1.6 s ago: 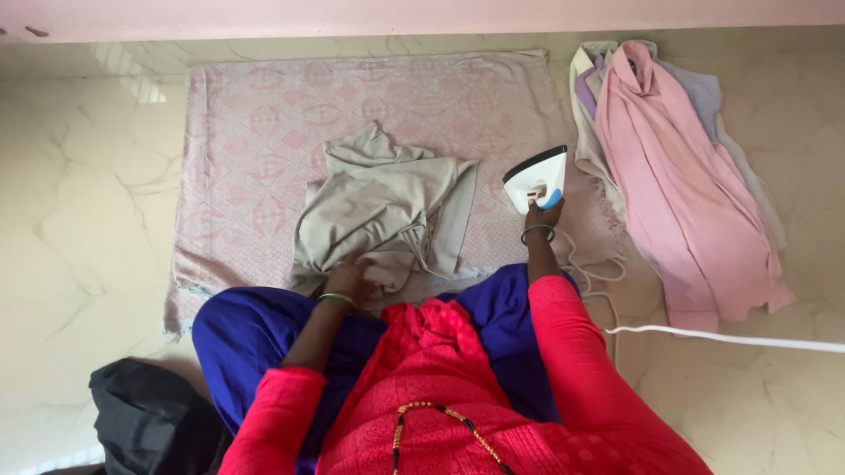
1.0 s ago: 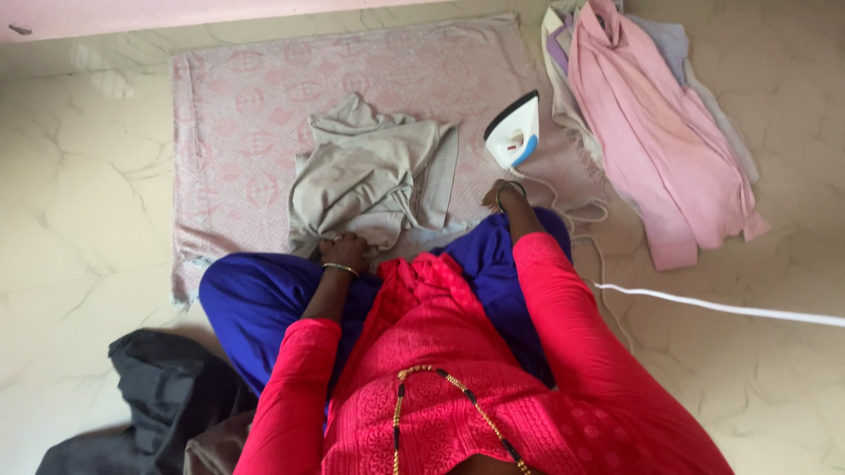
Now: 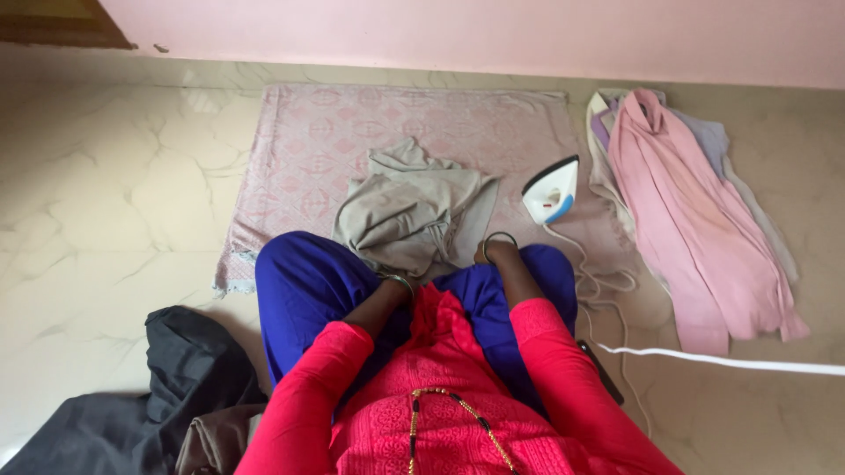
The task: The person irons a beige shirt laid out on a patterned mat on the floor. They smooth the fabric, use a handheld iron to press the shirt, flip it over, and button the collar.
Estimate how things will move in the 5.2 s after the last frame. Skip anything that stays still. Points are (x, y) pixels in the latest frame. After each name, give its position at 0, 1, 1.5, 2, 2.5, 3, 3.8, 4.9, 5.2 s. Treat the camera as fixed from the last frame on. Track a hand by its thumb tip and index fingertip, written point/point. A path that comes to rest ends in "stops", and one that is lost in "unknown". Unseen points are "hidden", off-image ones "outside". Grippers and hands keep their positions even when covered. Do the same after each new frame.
beige polo shirt: (413, 214) (412, 211) (419, 217) (420, 196) (317, 49) (384, 159) (390, 156) (393, 162) (394, 163)
left hand: (421, 284)/(422, 271) (382, 204)/(379, 194) (408, 252)/(412, 231) (332, 202)/(330, 203) (178, 67)/(157, 39) (384, 248)/(388, 232) (315, 207)/(306, 205) (294, 193)/(295, 202) (315, 215)/(310, 215)
right hand: (479, 257)/(484, 255) (454, 213)/(456, 193) (464, 214)/(458, 203) (489, 122)/(488, 111) (439, 3)/outside (454, 215)/(458, 209) (460, 210)/(465, 208) (474, 202)/(473, 212) (469, 205)/(470, 219)

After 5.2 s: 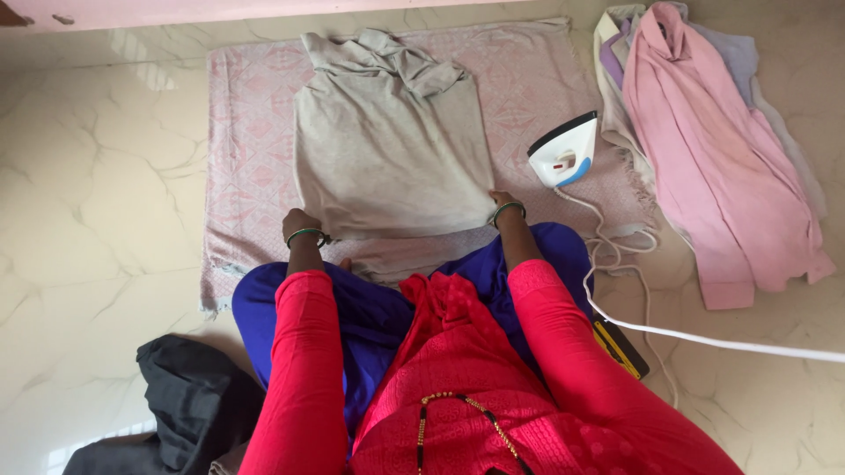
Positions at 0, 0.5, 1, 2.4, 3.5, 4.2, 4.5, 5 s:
beige polo shirt: (392, 142) (392, 146) (393, 144) (403, 63) (398, 144) stops
left hand: (310, 221)/(304, 221) (307, 217)/(306, 221) (290, 190)/(295, 192) (158, 105)/(175, 105) (290, 224)/(288, 225) (334, 243)/(317, 227) (311, 233)/(296, 228) (300, 238)/(295, 240)
right hand: (488, 185)/(490, 199) (494, 186)/(492, 196) (498, 175)/(490, 177) (630, 8)/outside (513, 212)/(521, 205) (479, 214)/(483, 207) (496, 215)/(525, 204) (503, 214)/(529, 202)

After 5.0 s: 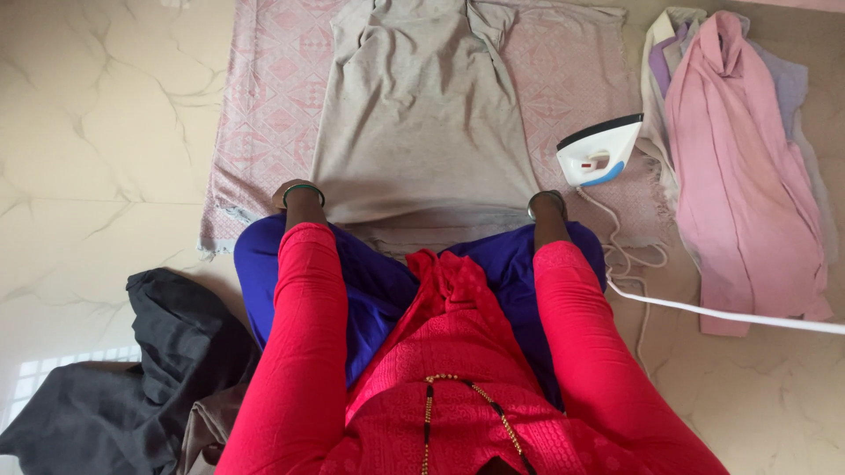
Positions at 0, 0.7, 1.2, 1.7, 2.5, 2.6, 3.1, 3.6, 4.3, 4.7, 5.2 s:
white and blue iron: (598, 152) (598, 152) (610, 155) (566, 128) (503, 143) (525, 147) (558, 176) (441, 161) (354, 126) (339, 171) (370, 200)
left hand: (309, 196)/(304, 197) (410, 247)/(420, 225) (408, 269)/(424, 219) (401, 221)/(400, 204) (351, 209)/(329, 175) (350, 207)/(327, 174) (316, 214)/(309, 188) (321, 196)/(310, 178) (316, 189)/(308, 183) (294, 164)/(294, 164) (323, 203)/(315, 199)
right hand: (520, 206)/(547, 199) (485, 233)/(489, 237) (595, 178)/(627, 178) (556, 138)/(578, 140) (505, 150)/(516, 115) (528, 151)/(539, 118) (566, 179)/(580, 147) (461, 162)/(459, 132) (380, 127)/(369, 92) (372, 175)/(352, 144) (405, 204)/(379, 175)

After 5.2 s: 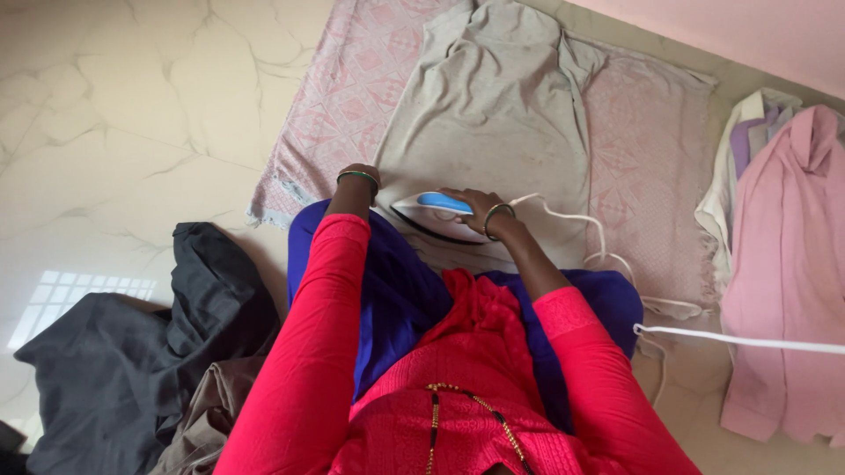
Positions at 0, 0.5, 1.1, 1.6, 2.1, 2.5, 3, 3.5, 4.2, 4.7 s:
beige polo shirt: (491, 132) (484, 142) (490, 138) (485, 140) (487, 139) (498, 135) (508, 148) (514, 157) stops
white and blue iron: (438, 215) (551, 245) (457, 234) (409, 223) (519, 233) (504, 214) (490, 169) (581, 184) (580, 219) (579, 202)
left hand: (373, 200)/(365, 195) (365, 210)/(357, 198) (363, 202)/(355, 193) (365, 199)/(359, 191) (368, 184)/(365, 176) (412, 229)/(418, 205) (402, 230)/(407, 203) (407, 233)/(412, 206) (425, 236)/(429, 213) (438, 247)/(439, 230)
right hand: (456, 223)/(439, 189) (576, 255)/(565, 220) (480, 239)/(461, 210) (428, 224)/(406, 200) (541, 240)/(525, 206) (527, 223)/(522, 185) (509, 187)/(503, 145) (585, 194)/(613, 159) (568, 232)/(607, 193) (579, 219)/(609, 170)

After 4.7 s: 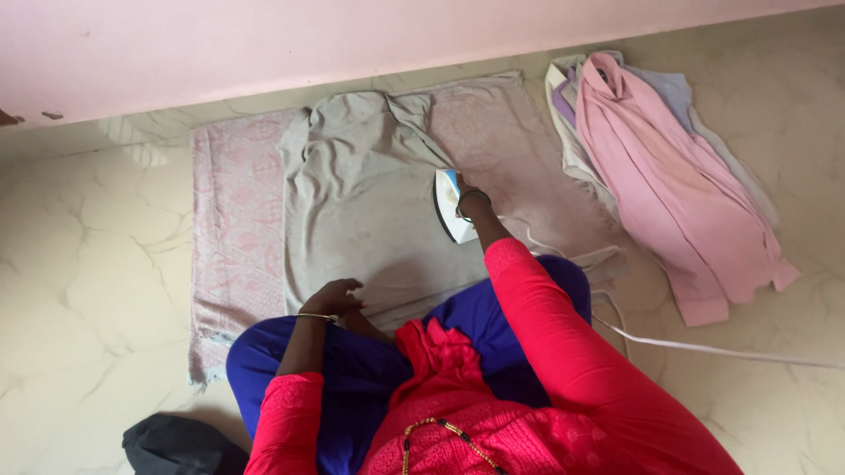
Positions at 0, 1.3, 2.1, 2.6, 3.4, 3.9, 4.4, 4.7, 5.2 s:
white and blue iron: (452, 205) (430, 233) (541, 168) (533, 178) (523, 173) stops
left hand: (362, 304)/(359, 290) (351, 296)/(340, 277) (352, 295)/(341, 280) (315, 262)/(296, 257) (272, 256)/(269, 259) (286, 259)/(274, 249) (271, 236)/(269, 233) (258, 248)/(267, 245) (245, 258)/(246, 255)
right hand: (461, 217)/(460, 169) (449, 238)/(458, 208) (525, 193)/(554, 181) (530, 204)/(552, 200) (471, 214)/(479, 220) (465, 216)/(464, 203) (469, 179)/(470, 174) (461, 201)/(473, 210) (482, 181)/(478, 198)

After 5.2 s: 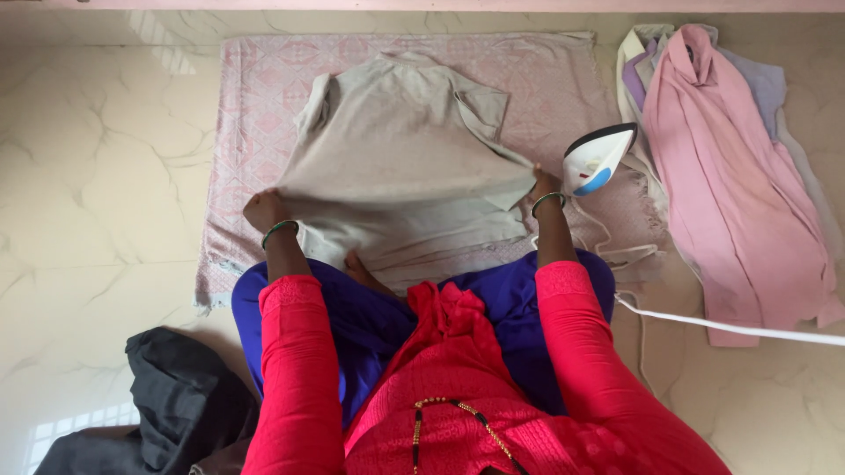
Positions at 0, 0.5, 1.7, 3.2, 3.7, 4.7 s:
left hand: (273, 192)/(274, 188) (304, 221)/(293, 217) (339, 232)/(309, 212) (302, 220)/(296, 221) (302, 221)/(300, 226) (338, 230)/(328, 221)
right hand: (536, 156)/(526, 174) (520, 192)/(526, 189) (483, 152)/(483, 132) (528, 197)/(532, 217) (534, 217)/(545, 217) (514, 226)/(519, 220)

